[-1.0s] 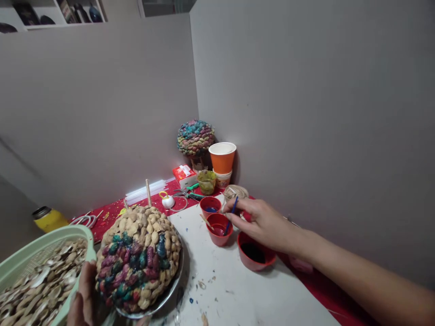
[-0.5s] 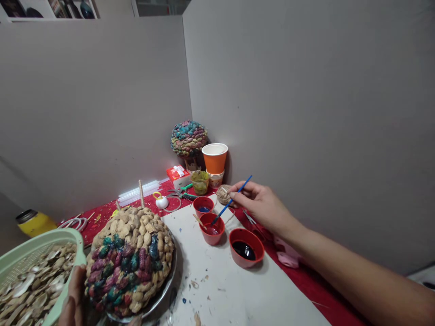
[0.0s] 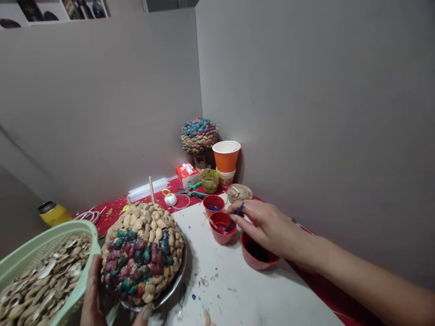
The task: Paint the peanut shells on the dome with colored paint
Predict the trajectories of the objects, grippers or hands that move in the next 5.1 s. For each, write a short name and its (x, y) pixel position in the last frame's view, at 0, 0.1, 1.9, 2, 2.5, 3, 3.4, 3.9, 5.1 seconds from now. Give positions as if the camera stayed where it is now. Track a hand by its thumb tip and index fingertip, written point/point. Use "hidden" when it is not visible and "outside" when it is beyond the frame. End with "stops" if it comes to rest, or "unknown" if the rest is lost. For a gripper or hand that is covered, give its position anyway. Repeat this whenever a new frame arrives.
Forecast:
blue paintbrush: (235, 217) (235, 220) (223, 203) (211, 203) (191, 208) (181, 209) (183, 204) (181, 211) (192, 202)
left hand: (139, 292)/(87, 275) (138, 292)/(88, 275) (139, 294)/(94, 275) (140, 294)/(94, 277) (138, 293)/(95, 280) (142, 295)/(96, 279) (138, 295)/(98, 276) stops
right hand: (232, 214)/(231, 220) (233, 218)/(230, 225) (225, 189)/(228, 191) (214, 191)/(219, 192) (193, 197)/(198, 201) (182, 197)/(189, 201) (186, 192)/(192, 195) (183, 197)/(189, 200) (195, 190)/(199, 191)

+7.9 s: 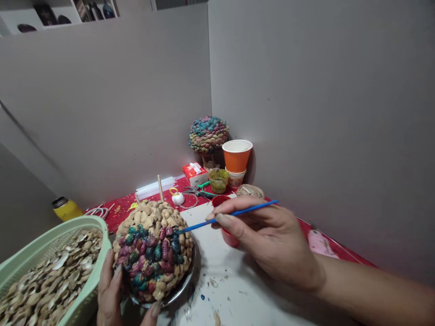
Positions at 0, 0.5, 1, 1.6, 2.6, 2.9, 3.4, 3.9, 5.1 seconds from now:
blue paintbrush: (226, 217) (217, 214) (238, 249) (223, 281) (227, 276) (224, 286) (223, 288) (224, 285) (211, 275)
right hand: (215, 217)/(215, 217) (211, 210)/(213, 211) (226, 249)/(215, 251) (258, 311)/(217, 295) (242, 289)/(213, 274) (251, 308)/(218, 294) (248, 314)/(220, 299) (246, 309)/(219, 297) (232, 303)/(207, 289)

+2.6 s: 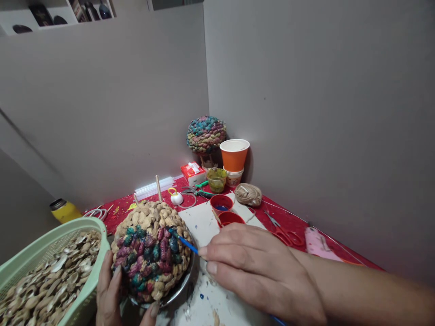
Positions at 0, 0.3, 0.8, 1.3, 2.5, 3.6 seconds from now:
blue paintbrush: (224, 274) (221, 284) (220, 286) (221, 283) (209, 273) (222, 222)
right hand: (239, 286)/(210, 272) (248, 305)/(216, 292) (245, 311)/(217, 297) (242, 306)/(216, 295) (229, 301)/(205, 288) (211, 224)/(209, 224)

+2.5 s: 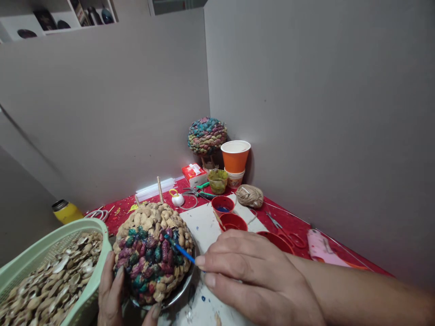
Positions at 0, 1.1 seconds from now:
blue paintbrush: (211, 275) (223, 224)
right hand: (231, 303)/(207, 290) (213, 226)/(211, 226)

